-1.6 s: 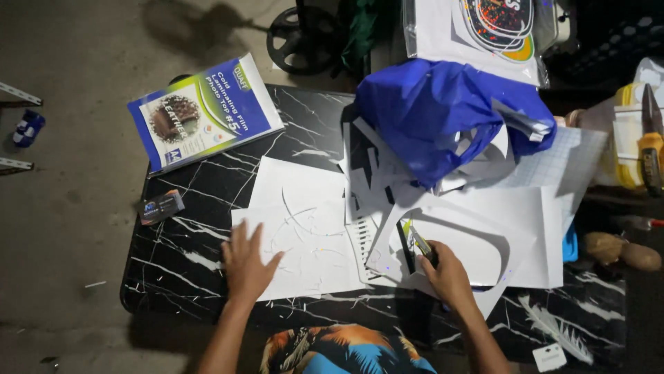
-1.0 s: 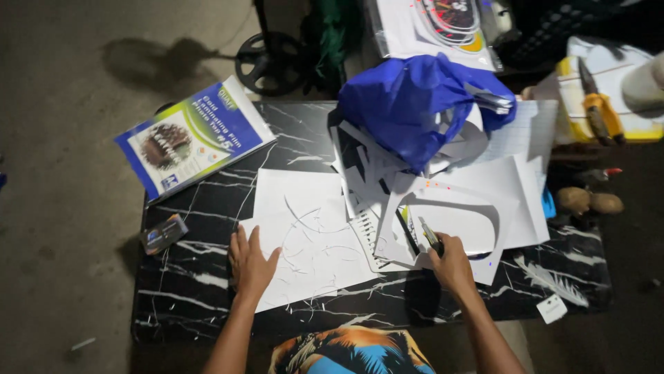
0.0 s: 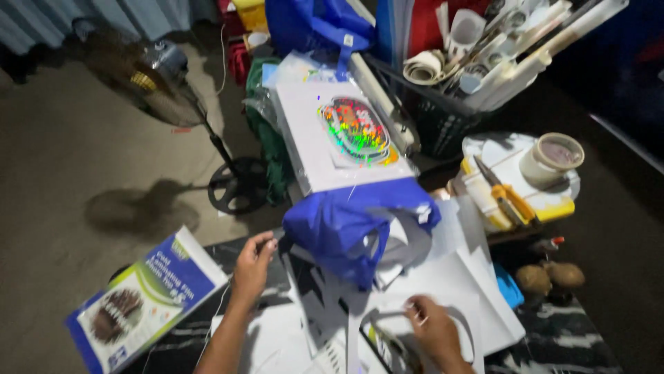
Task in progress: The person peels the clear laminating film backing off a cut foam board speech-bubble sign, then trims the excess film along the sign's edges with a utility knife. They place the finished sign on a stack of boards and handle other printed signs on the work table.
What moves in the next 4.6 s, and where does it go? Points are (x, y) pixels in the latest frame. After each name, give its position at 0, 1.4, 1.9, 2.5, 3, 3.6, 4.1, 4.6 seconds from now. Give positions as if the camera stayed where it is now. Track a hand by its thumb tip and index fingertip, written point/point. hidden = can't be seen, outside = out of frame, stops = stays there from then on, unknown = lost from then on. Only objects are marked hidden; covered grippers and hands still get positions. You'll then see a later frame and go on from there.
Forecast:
white foam board: (334, 137) (247, 89) (124, 205) (193, 266) (206, 351) outside outside outside
clear plastic sleeve: (330, 135) (246, 88) (123, 210) (176, 274) (199, 347) outside outside outside
black oval holographic "She's Mine" stickers: (357, 132) (365, 124) (347, 142) stops
left hand: (272, 245)/(271, 236) (162, 150)/(161, 147) outside/(226, 372) outside outside outside outside outside
right hand: (408, 308)/(412, 299) (370, 141)/(369, 132) (317, 284)/(309, 271) (340, 351)/(332, 333) outside outside outside outside

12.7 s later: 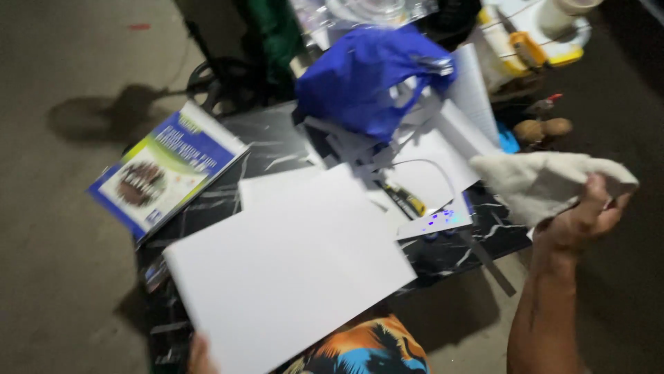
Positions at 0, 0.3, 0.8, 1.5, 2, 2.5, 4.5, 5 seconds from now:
white foam board: (290, 270) (318, 249) (319, 251) (324, 246) (327, 245) (329, 247) (327, 234) (327, 234)
clear plastic sleeve: (361, 15) (361, 15) (361, 15) (361, 15) (361, 15) (361, 15) outside outside
off-white wiping cloth: (550, 182) (347, 240) (317, 212) (274, 283) (281, 250) (298, 201) (414, 185) (414, 185)
left hand: (216, 338)/(224, 321) (240, 289)/(245, 278) (252, 286)/(238, 267) (254, 285)/(239, 266) (243, 278)/(242, 264) (236, 279)/(248, 267) unknown
right hand: (560, 177)/(566, 169) (346, 246)/(352, 240) (315, 234)/(313, 211) (288, 291)/(268, 272) (289, 269)/(284, 254) (298, 221)/(289, 199) (327, 43)/(322, 17) outside

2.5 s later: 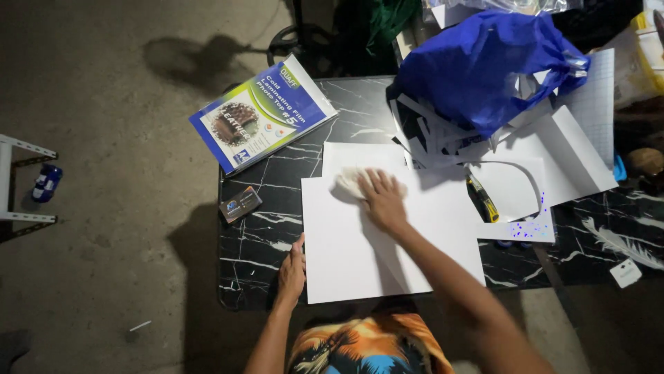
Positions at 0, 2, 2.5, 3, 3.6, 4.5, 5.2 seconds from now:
white foam board: (391, 235) (392, 221) stops
clear plastic sleeve: (500, 6) outside outside outside stops
off-white wiping cloth: (365, 183) (497, 191) stops
holographic "Mars Pautang" sticker sheet: hidden hidden (458, 11) outside (378, 205) (381, 225) (381, 194)
right hand: (362, 202)/(358, 179) (432, 31)/(433, 4) outside (550, 17)/(542, 10) (435, 299)/(413, 282) (372, 280)/(363, 261) (365, 258)/(360, 235)

